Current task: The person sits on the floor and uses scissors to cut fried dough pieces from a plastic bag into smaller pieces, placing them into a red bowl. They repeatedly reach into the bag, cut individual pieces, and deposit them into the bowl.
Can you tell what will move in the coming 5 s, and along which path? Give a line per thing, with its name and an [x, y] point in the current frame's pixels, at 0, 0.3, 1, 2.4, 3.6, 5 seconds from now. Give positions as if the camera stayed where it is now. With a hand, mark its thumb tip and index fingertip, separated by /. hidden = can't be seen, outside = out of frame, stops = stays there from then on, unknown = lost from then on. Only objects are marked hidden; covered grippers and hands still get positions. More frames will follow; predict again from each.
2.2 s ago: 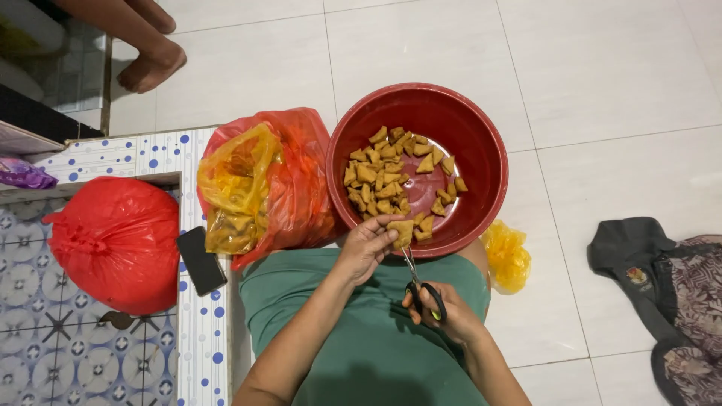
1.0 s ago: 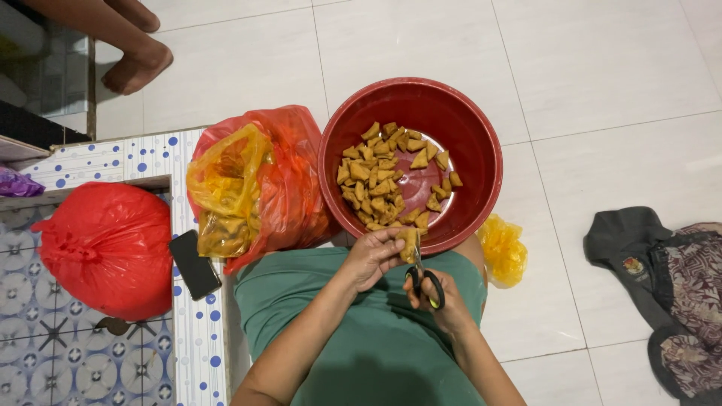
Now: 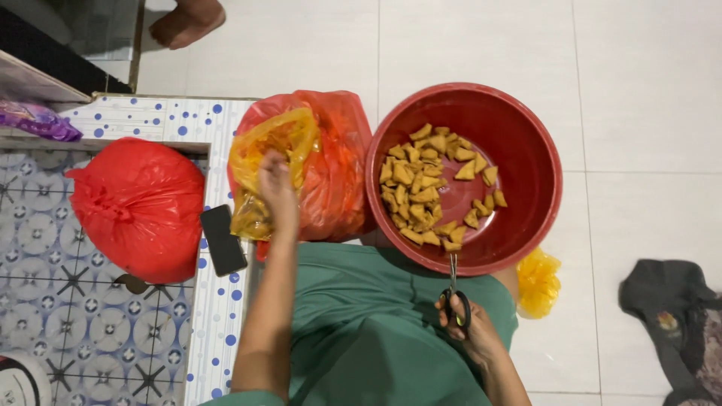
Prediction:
black-handled scissors: [455, 293] [443, 287] [439, 277] [436, 312] [455, 295] [438, 278]
fried dough piece: hidden hidden hidden [423, 245] [440, 262] hidden
left hand: [282, 163]/[280, 156] [283, 155]/[292, 146] [292, 139]/[284, 147] [418, 248]/[422, 234] [438, 260]/[439, 250] [282, 144]/[288, 139]
right hand: [452, 293]/[436, 306] [442, 287]/[429, 300] [436, 274]/[423, 289] [437, 317]/[417, 325] [456, 302]/[437, 311] [434, 279]/[421, 292]

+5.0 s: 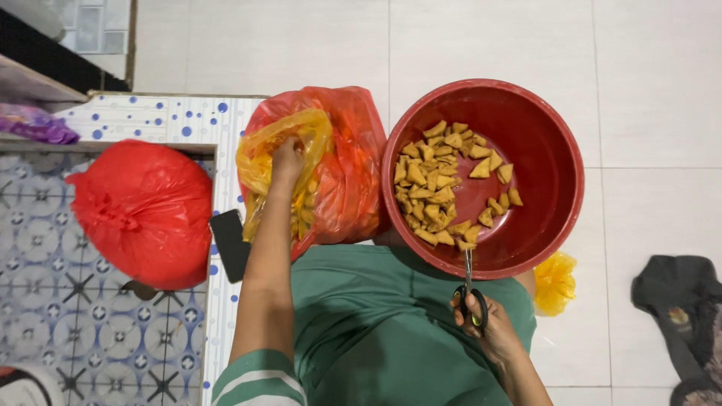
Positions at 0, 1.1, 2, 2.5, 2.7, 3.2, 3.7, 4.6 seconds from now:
black-handled scissors: [469, 291] [470, 285] [479, 284] [484, 284] [497, 291] [493, 323] [497, 341] [482, 324]
fried dough piece: hidden hidden hidden [287, 149] [321, 175] [451, 242] [466, 260] [473, 272]
left hand: [296, 147]/[301, 141] [310, 136]/[322, 140] [308, 133]/[302, 138] [287, 153]/[286, 142] [321, 173]/[321, 167] [444, 247]/[444, 228] [459, 264]/[457, 248] [469, 276]/[465, 261]
right hand: [467, 292]/[451, 305] [468, 286]/[451, 298] [476, 285]/[460, 297] [481, 286]/[465, 296] [493, 301]/[478, 303] [494, 340]/[471, 335] [499, 358]/[478, 356] [478, 332]/[467, 338]

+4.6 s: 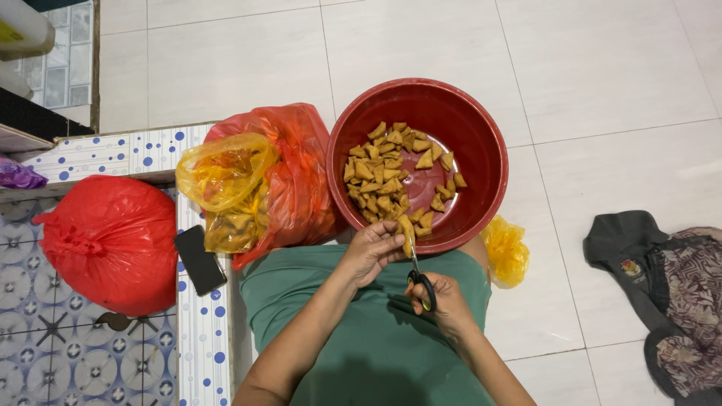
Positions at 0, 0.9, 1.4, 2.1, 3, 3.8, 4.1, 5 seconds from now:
black-handled scissors: [417, 277] [423, 276] [418, 260] [406, 250] [415, 256] [423, 258] [416, 261] [423, 285]
fried dough piece: [406, 235] [373, 218] hidden hidden hidden hidden hidden hidden
fried dough piece: hidden hidden hidden hidden hidden [237, 160] [286, 186] [394, 233]
left hand: [402, 238]/[399, 228] [370, 214]/[374, 212] [225, 158]/[226, 151] [262, 164]/[257, 166] [256, 143]/[253, 150] [238, 169]/[232, 164] [284, 199]/[278, 185] [388, 236]/[392, 207]
right hand: [412, 284]/[408, 294] [423, 275]/[408, 293] [419, 261]/[404, 277] [407, 250]/[394, 266] [416, 257]/[401, 272] [425, 260]/[408, 274] [414, 265]/[403, 279] [425, 295]/[407, 301]

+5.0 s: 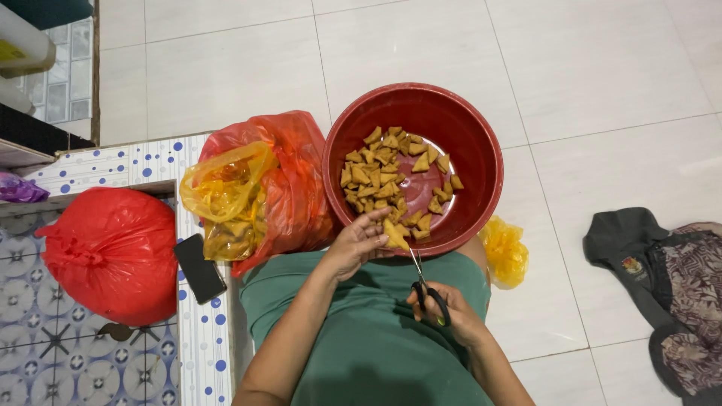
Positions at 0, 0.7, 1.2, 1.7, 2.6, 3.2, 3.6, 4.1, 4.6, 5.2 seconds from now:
black-handled scissors: [423, 286] [419, 287] [420, 284] [420, 279] [427, 266] [417, 258] [409, 255] [411, 255] [397, 269] [415, 276]
fried dough piece: [394, 236] [399, 233] [411, 245] [408, 243] hidden hidden hidden hidden hidden hidden
fried dough piece: hidden hidden hidden hidden hidden hidden hidden [235, 185] [337, 220] [396, 256]
left hand: [387, 238]/[391, 210] [392, 229]/[399, 217] [404, 241]/[413, 231] [399, 240]/[406, 231] [343, 193]/[342, 177] [245, 171]/[248, 167] [236, 146]/[248, 156] [242, 180]/[236, 178] [334, 220]/[339, 203] [389, 254]/[400, 238]
right hand: [425, 296]/[408, 303] [419, 294]/[406, 305] [423, 286]/[405, 298] [424, 282]/[403, 295] [427, 268]/[412, 282] [417, 257]/[401, 273] [409, 253]/[395, 271] [411, 256]/[398, 271] [394, 280]/[383, 284] [410, 285]/[398, 288]

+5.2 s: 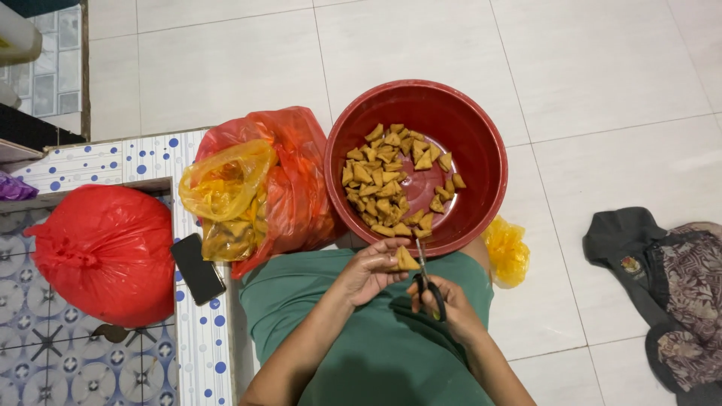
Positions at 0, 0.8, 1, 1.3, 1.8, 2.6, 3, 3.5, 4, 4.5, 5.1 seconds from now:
black-handled scissors: [426, 282] [424, 300] [424, 301] [423, 297] [428, 289] [425, 292] [424, 296] [429, 291] [428, 286] [435, 275] [422, 269]
fried dough piece: [406, 261] [405, 242] [406, 243] [409, 240] [411, 237] [408, 243] [406, 244] [417, 252] [415, 260] [378, 223] hidden
left hand: [399, 258]/[409, 242] [395, 240]/[401, 227] [397, 241]/[402, 228] [398, 242]/[402, 231] [406, 247]/[407, 238] [402, 249]/[406, 233] [398, 248]/[403, 232] [411, 258]/[415, 245] [410, 262]/[415, 253] [372, 224]/[371, 212] [231, 170]/[235, 162]
right hand: [423, 292]/[408, 294] [424, 307]/[408, 317] [424, 308]/[408, 319] [425, 302]/[405, 312] [433, 291]/[408, 306] [425, 296]/[415, 312] [423, 300]/[413, 315] [428, 296]/[415, 308] [425, 290]/[420, 306] [439, 274]/[416, 290] [425, 268]/[405, 284]

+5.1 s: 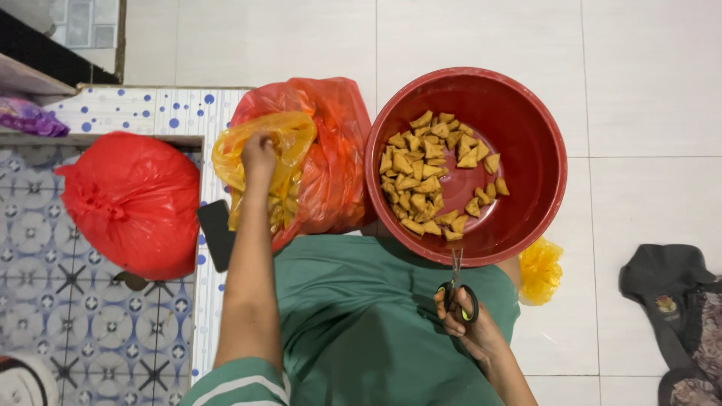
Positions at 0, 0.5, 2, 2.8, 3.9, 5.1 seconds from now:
black-handled scissors: [456, 286] [453, 279] [447, 293] [449, 309] [455, 294] [445, 277]
fried dough piece: hidden hidden [414, 233] [432, 243] [446, 262] hidden
left hand: [266, 141]/[270, 134] [313, 133]/[309, 142] [406, 231]/[420, 217] [426, 245]/[430, 227] [442, 264]/[444, 248] [273, 147]/[277, 142]
right hand: [460, 287]/[434, 298] [455, 281]/[431, 292] [440, 297]/[426, 303] [448, 315]/[429, 324] [457, 300]/[437, 303] [444, 277]/[429, 292]

